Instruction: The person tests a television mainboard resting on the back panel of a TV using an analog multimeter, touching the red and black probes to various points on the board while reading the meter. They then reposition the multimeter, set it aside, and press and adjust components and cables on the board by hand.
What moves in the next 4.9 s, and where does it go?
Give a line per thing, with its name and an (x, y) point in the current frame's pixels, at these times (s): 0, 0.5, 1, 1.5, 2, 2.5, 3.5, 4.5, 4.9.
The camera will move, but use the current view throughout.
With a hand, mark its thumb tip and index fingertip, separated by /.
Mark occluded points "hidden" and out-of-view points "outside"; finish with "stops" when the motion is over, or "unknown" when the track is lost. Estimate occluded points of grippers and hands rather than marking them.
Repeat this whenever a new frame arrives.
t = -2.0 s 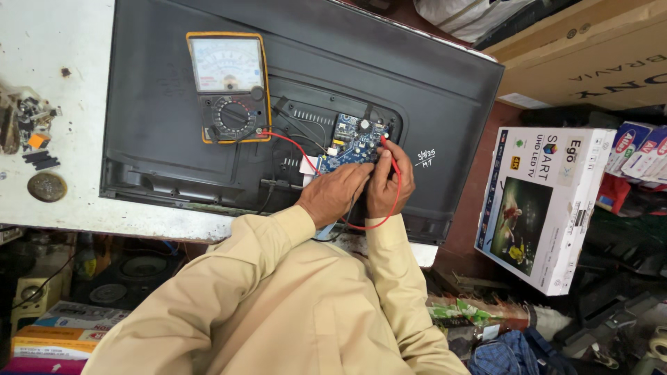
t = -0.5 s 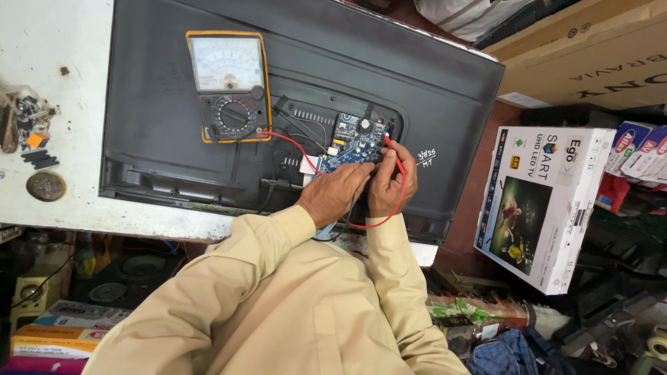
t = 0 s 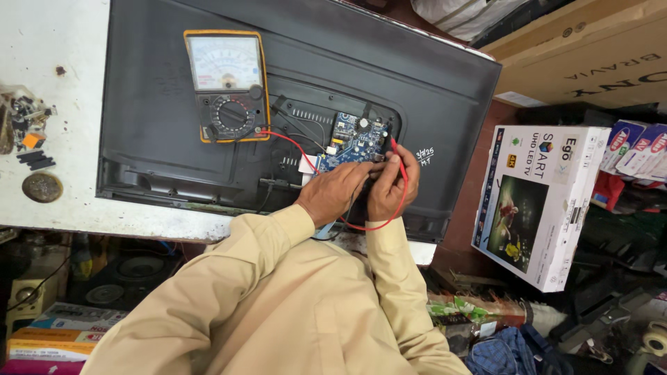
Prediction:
red multimeter probe: (397, 152) (394, 155) (385, 162) (385, 162) (383, 161) (383, 160) (382, 161) (386, 146) (385, 144)
right hand: (395, 157)/(397, 146) (393, 163)/(395, 153) (383, 164)/(384, 154) (382, 162)/(383, 152) (382, 162)/(383, 152) (381, 162)/(382, 152) (380, 162)/(381, 152) (386, 145)/(385, 136) (384, 145)/(383, 135)

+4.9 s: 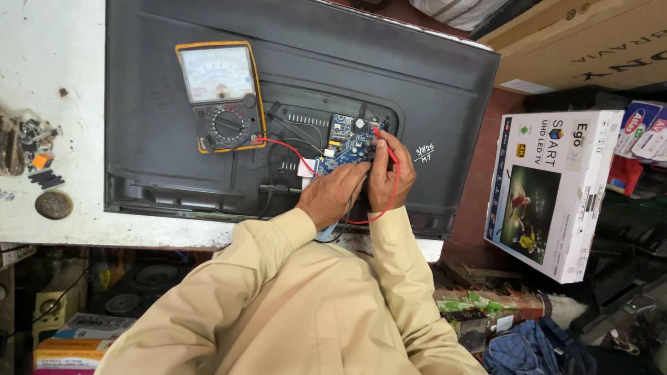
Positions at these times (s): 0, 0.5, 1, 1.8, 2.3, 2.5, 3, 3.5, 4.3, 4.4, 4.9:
red multimeter probe: (384, 142) (384, 142) (386, 142) (384, 142) (384, 141) (387, 143) (385, 149) (264, 85) (263, 79) (262, 73) (245, 71)
black multimeter probe: (362, 176) (362, 176) (362, 176) (362, 175) (362, 175) (362, 174) (349, 181) (207, 196) (179, 164) stops
left hand: (362, 183)/(366, 164) (362, 184)/(366, 164) (362, 183)/(367, 164) (362, 183)/(366, 164) (361, 183)/(366, 165) (362, 183)/(367, 164) (351, 177)/(357, 157) (201, 169)/(202, 156) (176, 136)/(181, 122) stops
right hand: (383, 142)/(381, 133) (383, 141)/(382, 132) (387, 144)/(385, 133) (385, 142)/(383, 133) (384, 142)/(382, 133) (387, 145)/(385, 134) (382, 155)/(378, 148) (233, 115)/(244, 100) (233, 87)/(249, 91) (230, 95)/(246, 80) (240, 106)/(232, 87)

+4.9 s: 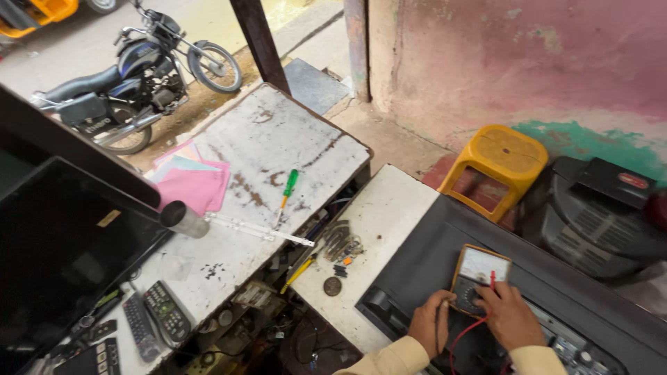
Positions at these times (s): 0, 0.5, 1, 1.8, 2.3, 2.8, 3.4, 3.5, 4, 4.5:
red multimeter probe: (493, 282) (503, 300) (508, 299) outside outside outside outside outside outside outside
black multimeter probe: (439, 312) (440, 322) (438, 322) outside outside outside outside stops
left hand: (450, 296)/(456, 289) (448, 300)/(454, 291) (447, 311)/(451, 299) outside outside outside outside stops
right hand: (477, 301)/(476, 287) (471, 292)/(480, 284) (476, 304)/(491, 308) outside outside outside outside outside outside outside

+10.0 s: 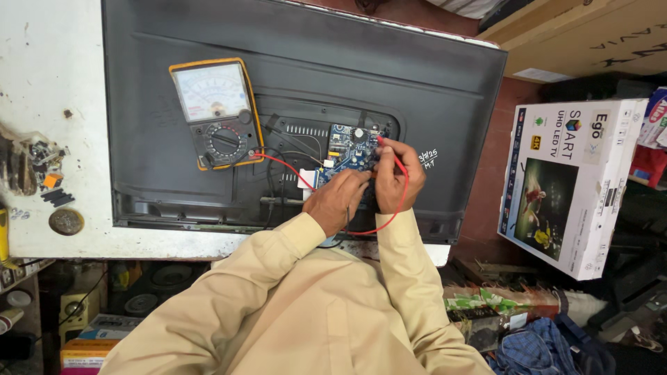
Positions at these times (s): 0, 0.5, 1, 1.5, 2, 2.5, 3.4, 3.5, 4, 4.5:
red multimeter probe: (391, 152) (392, 153) (392, 152) (392, 147) (386, 158) (379, 155) (376, 149) (385, 152) (384, 158) (383, 157)
right hand: (388, 149)/(385, 142) (390, 150)/(389, 143) (390, 148)/(389, 143) (386, 140)/(386, 138) (381, 150)/(378, 148) (373, 149)/(371, 146) (369, 143)/(369, 141) (375, 144)/(373, 143) (379, 151)/(377, 148) (377, 150)/(376, 148)

